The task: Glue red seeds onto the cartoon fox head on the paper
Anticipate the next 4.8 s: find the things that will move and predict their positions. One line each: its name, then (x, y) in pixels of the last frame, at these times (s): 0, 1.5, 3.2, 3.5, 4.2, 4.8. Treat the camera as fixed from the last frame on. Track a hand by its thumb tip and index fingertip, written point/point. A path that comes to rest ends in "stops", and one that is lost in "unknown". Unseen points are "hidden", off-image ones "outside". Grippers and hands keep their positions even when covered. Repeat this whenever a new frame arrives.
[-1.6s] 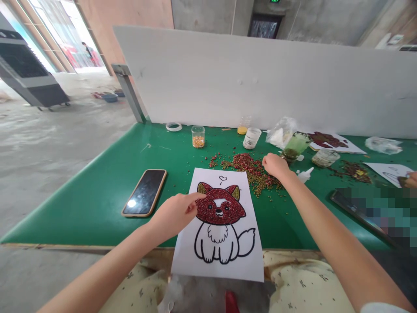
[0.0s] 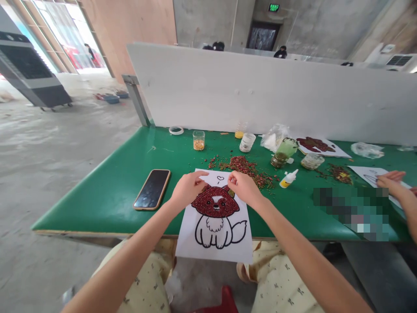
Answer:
small white glue bottle with yellow label: (289, 179) (289, 179) (291, 179) (288, 176) (233, 183) (226, 177)
left hand: (204, 183)/(210, 176) (195, 178)/(200, 176) (197, 178)/(202, 176) (197, 179)/(201, 175) (230, 190)/(231, 184) (229, 182)/(229, 175)
right hand: (232, 182)/(232, 183) (240, 187)/(239, 189) (278, 179)/(291, 172) (277, 177)/(281, 176) (228, 184)/(231, 178) (224, 185)/(223, 163)

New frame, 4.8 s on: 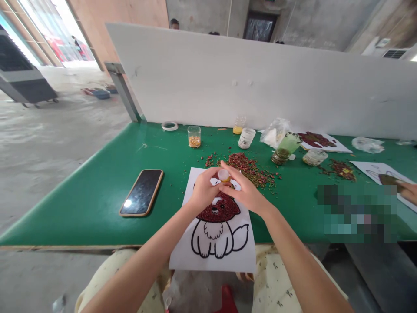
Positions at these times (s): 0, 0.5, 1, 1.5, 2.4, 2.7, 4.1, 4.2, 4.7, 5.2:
small white glue bottle with yellow label: (224, 177) (227, 179) (224, 181) (224, 183) (224, 183) (224, 183) (227, 179) (226, 178) (227, 184) (225, 186)
left hand: (228, 183)/(228, 176) (228, 183)/(232, 177) (224, 185)/(229, 181) (224, 187)/(227, 185) (223, 186)/(227, 183) (221, 186)/(227, 184) (229, 187)/(232, 174) (230, 185)/(232, 175) (227, 190)/(233, 181) (226, 191)/(231, 184)
right hand: (223, 187)/(221, 162) (222, 188)/(219, 169) (220, 189)/(215, 172) (220, 190)/(215, 173) (219, 189)/(215, 174) (219, 189)/(216, 174) (223, 185)/(225, 167) (223, 189)/(225, 166) (223, 194)/(219, 172) (221, 194)/(217, 176)

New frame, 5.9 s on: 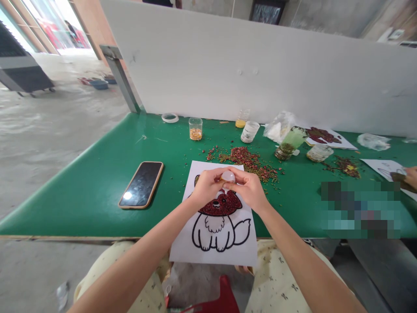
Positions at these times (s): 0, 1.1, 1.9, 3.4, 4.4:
small white glue bottle with yellow label: (228, 178) (231, 177) (240, 175) (230, 173) (233, 176)
left hand: (224, 184)/(235, 178) (228, 182)/(235, 179) (244, 186)/(241, 173) (236, 184)/(235, 177) (239, 185)/(236, 177)
right hand: (223, 185)/(221, 169) (227, 184)/(224, 164) (231, 175)/(239, 171) (229, 184)/(224, 160) (232, 181)/(225, 166)

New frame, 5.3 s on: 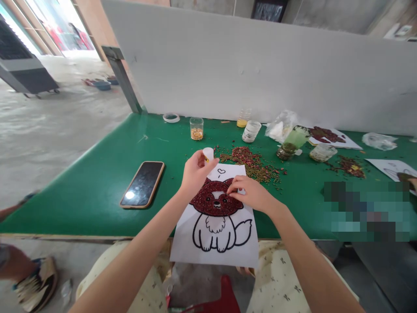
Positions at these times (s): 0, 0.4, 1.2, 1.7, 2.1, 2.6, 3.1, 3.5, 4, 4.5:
small white glue bottle with yellow label: (208, 156) (206, 157) (205, 159) (187, 157) (179, 163) (182, 166) stops
left hand: (218, 160)/(213, 159) (216, 160)/(211, 159) (215, 163)/(208, 163) (194, 163)/(187, 163) (185, 166)/(177, 154) (183, 170)/(180, 162) (185, 172)/(183, 161) (186, 171)/(184, 161) (190, 175)/(186, 161) (190, 176)/(185, 161)
right hand: (232, 194)/(229, 196) (230, 192)/(229, 195) (256, 168)/(253, 168) (261, 162)/(259, 162) (245, 156)/(241, 156) (240, 160)/(234, 159) (246, 157)/(242, 156) (266, 155)/(263, 154) (262, 155)/(258, 154) (258, 154)/(256, 156)

